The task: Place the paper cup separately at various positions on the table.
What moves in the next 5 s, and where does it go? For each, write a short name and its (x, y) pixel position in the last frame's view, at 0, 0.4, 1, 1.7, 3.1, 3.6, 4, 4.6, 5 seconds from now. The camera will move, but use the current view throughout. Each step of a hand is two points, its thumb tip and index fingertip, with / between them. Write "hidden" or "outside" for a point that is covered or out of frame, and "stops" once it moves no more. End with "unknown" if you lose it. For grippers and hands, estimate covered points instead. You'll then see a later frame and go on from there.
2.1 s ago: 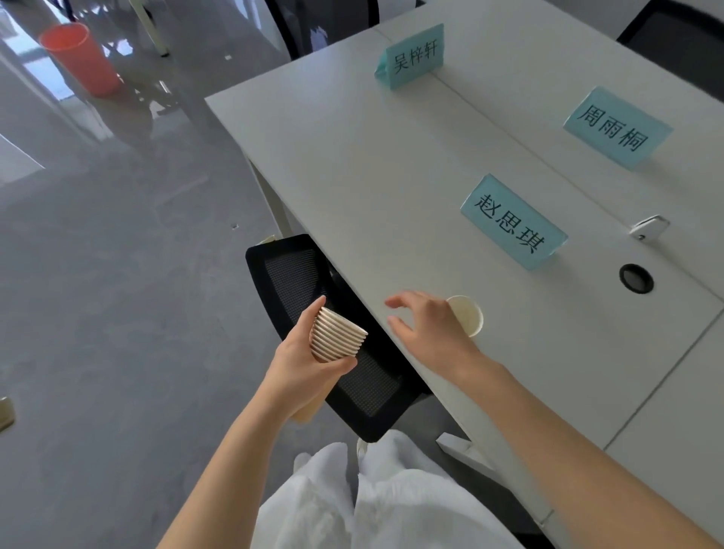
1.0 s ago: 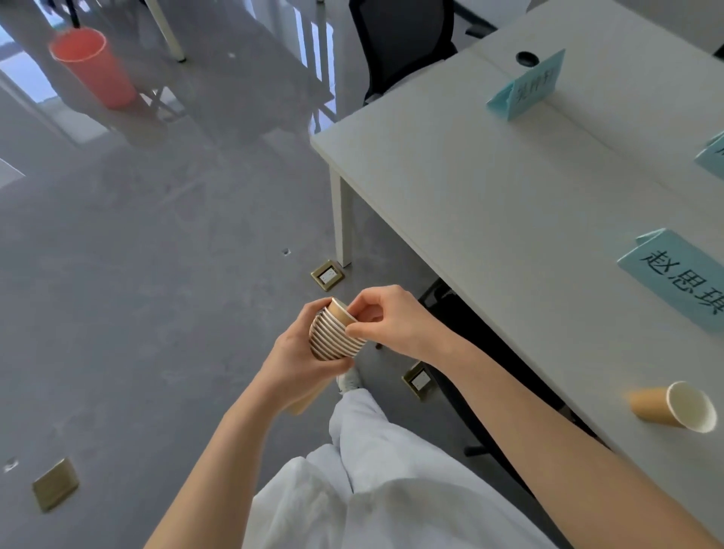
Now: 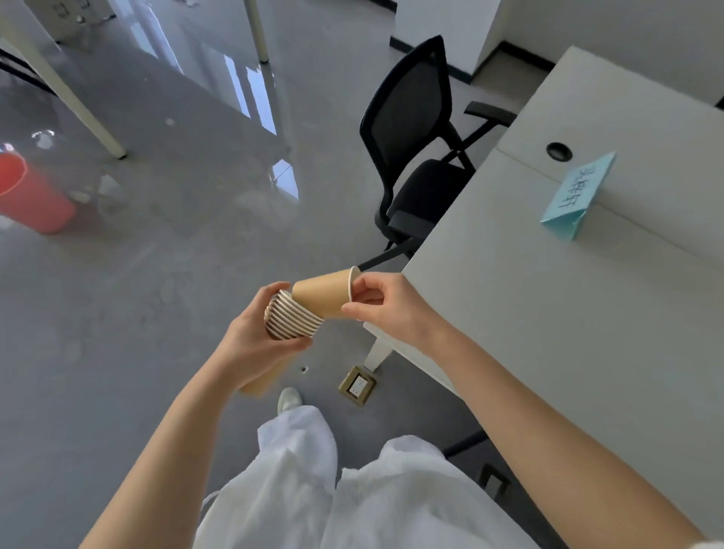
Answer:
stack of brown paper cups: (281, 337) (255, 237) (364, 114) (395, 102) outside outside outside outside outside
brown paper cup: (326, 293) (316, 223) (461, 180) (512, 185) (503, 183) (503, 183) hidden hidden hidden
left hand: (307, 342)/(294, 287) (278, 247)/(279, 197) (385, 117)/(390, 94) (414, 106)/(421, 80) (345, 1)/outside outside outside outside outside
right hand: (346, 308)/(346, 297) (323, 221)/(327, 227) (469, 165)/(465, 169) (503, 174)/(503, 176) outside outside outside outside outside

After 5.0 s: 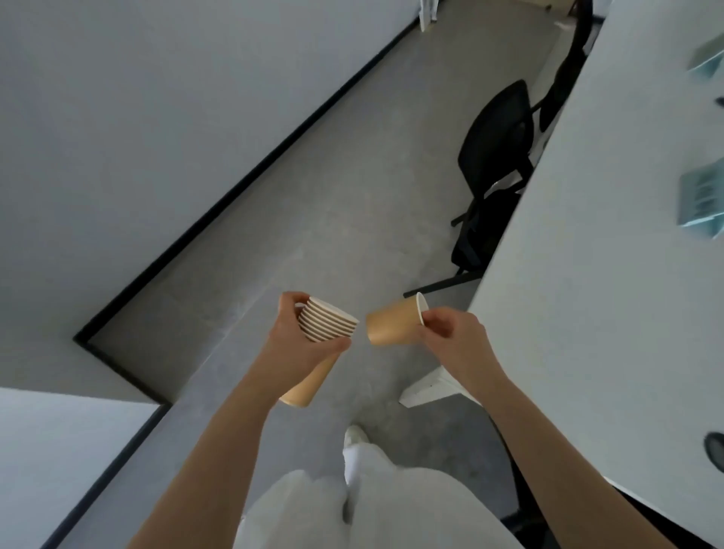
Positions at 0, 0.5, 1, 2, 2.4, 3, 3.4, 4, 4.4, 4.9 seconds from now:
stack of brown paper cups: (317, 351) (346, 216) (430, 157) (531, 111) (505, 100) (450, 41) (466, 28) outside outside outside
brown paper cup: (397, 321) (427, 232) (497, 207) (602, 190) (602, 190) (602, 190) (602, 190) (602, 190) hidden hidden
brown paper cup: hidden hidden hidden hidden hidden (461, 74) (484, 58) (551, 25) (583, 16) (613, 44)
left hand: (353, 341)/(313, 299) (375, 215)/(356, 186) (456, 157)/(445, 134) (549, 116)/(544, 96) (522, 109)/(522, 90) (458, 50)/(472, 35) (473, 36)/(487, 20) outside outside outside
right hand: (420, 327)/(417, 325) (436, 228)/(433, 224) (500, 197)/(497, 193) (597, 174)/(605, 170) (539, 96)/(533, 92) (467, 37)/(469, 35) (492, 18)/(493, 17) outside outside (632, 4)/(629, 7)

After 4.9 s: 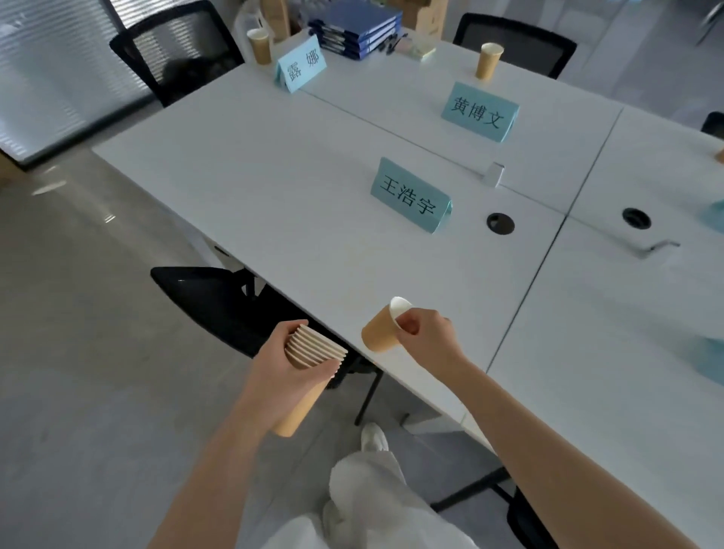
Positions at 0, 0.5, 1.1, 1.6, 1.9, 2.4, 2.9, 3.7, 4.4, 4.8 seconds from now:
stack of brown paper cups: (304, 378) (326, 292) (319, 285) (230, 291) (97, 298) outside outside (4, 78) (140, 55) (207, 89)
brown paper cup: (386, 325) (387, 273) (374, 281) (383, 283) (383, 283) (383, 283) hidden hidden hidden hidden
left hand: (334, 368)/(312, 329) (351, 284)/(329, 253) (344, 278)/(320, 250) (249, 262)/(225, 258) (104, 267)/(95, 271) outside outside (3, 87)/(11, 68) (135, 60)/(149, 49) (206, 96)/(215, 88)
right hand: (404, 327)/(395, 324) (397, 275)/(387, 272) (385, 270)/(377, 266) (272, 261)/(257, 261) (123, 285)/(133, 263) outside outside (22, 73)/(40, 80) (157, 52)/(169, 61) (221, 85)/(224, 90)

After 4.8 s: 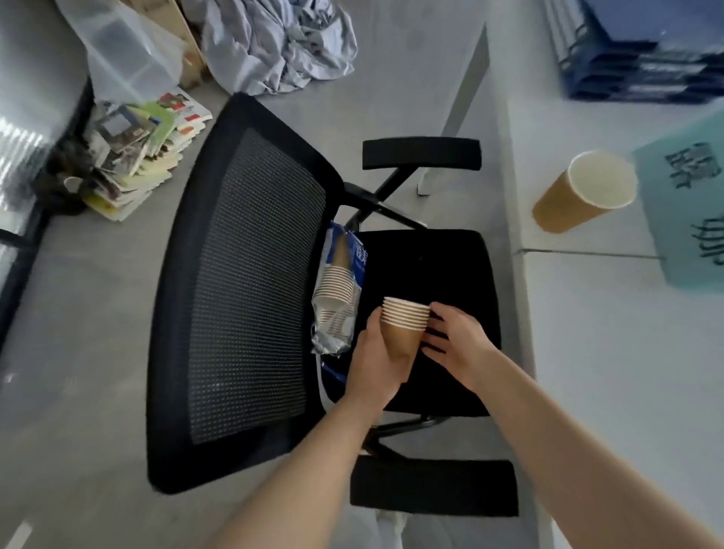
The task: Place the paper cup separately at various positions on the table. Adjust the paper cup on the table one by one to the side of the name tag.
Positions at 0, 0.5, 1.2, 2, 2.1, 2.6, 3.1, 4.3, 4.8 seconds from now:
stack of brown paper cups: (402, 334) (381, 318) (373, 324) stops
brown paper cup: (584, 191) (584, 191) (584, 191) (584, 191) (586, 188) (633, 236) outside outside outside
left hand: (415, 354)/(390, 306) (384, 328)/(369, 302) (438, 387)/(429, 350) (605, 398)/(576, 329) (603, 398)/(574, 329) (605, 400)/(575, 330) (611, 400)/(582, 328) outside outside
right hand: (432, 307)/(423, 304) (400, 295)/(399, 298) (535, 351)/(530, 333) (599, 233)/(637, 180) (587, 231)/(624, 175) (615, 266)/(656, 226) outside outside unknown

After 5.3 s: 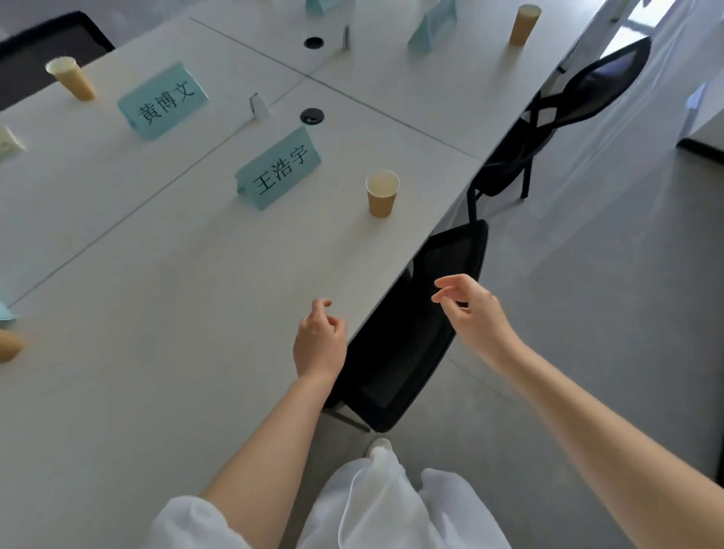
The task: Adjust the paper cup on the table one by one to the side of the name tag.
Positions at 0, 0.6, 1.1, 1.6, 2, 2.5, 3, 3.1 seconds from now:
brown paper cup: (382, 194) (382, 194) (379, 194) (353, 135) (325, 130) stops
left hand: (332, 319)/(328, 304) (374, 256)/(359, 250) (374, 231)/(345, 225) (355, 204)/(328, 202) (354, 207)/(328, 202) (354, 206)/(328, 200) (401, 194)/(389, 190) (434, 186)/(424, 180)
right hand: (447, 299)/(435, 286) (404, 207)/(409, 179) (383, 209)/(376, 175) (350, 143)/(355, 123) (321, 138)/(325, 117) (355, 155)/(351, 132) (476, 156)/(470, 151) (504, 150)/(498, 147)

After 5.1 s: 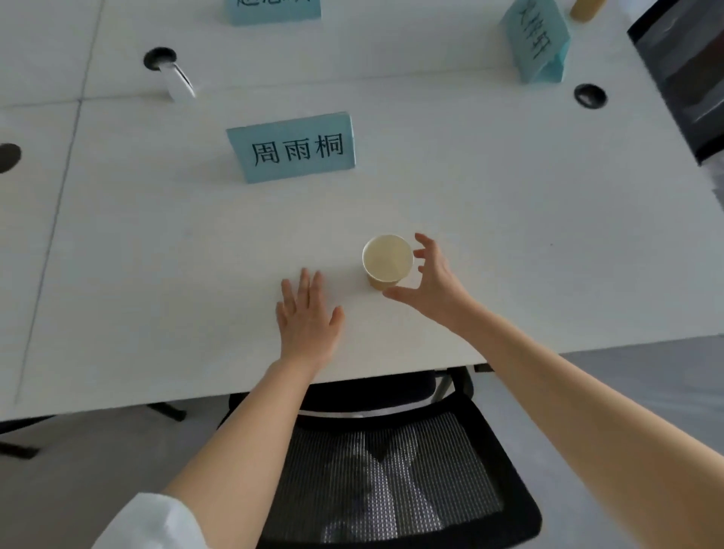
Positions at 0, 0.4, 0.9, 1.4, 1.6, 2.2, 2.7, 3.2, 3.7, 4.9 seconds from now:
brown paper cup: (387, 263) (393, 246) (395, 154) (375, 133) (373, 138) (380, 144) stops
left hand: (334, 304)/(313, 269) (344, 290)/(323, 260) (363, 253)/(338, 228) (358, 252)/(337, 226) (359, 250)/(338, 225) (375, 258)/(360, 220) (612, 348)/(597, 316) outside outside outside
right hand: (381, 292)/(415, 237) (375, 266)/(403, 229) (378, 170)/(409, 142) (360, 146)/(387, 124) (360, 157)/(384, 132) (475, 231)/(484, 209) outside outside outside outside

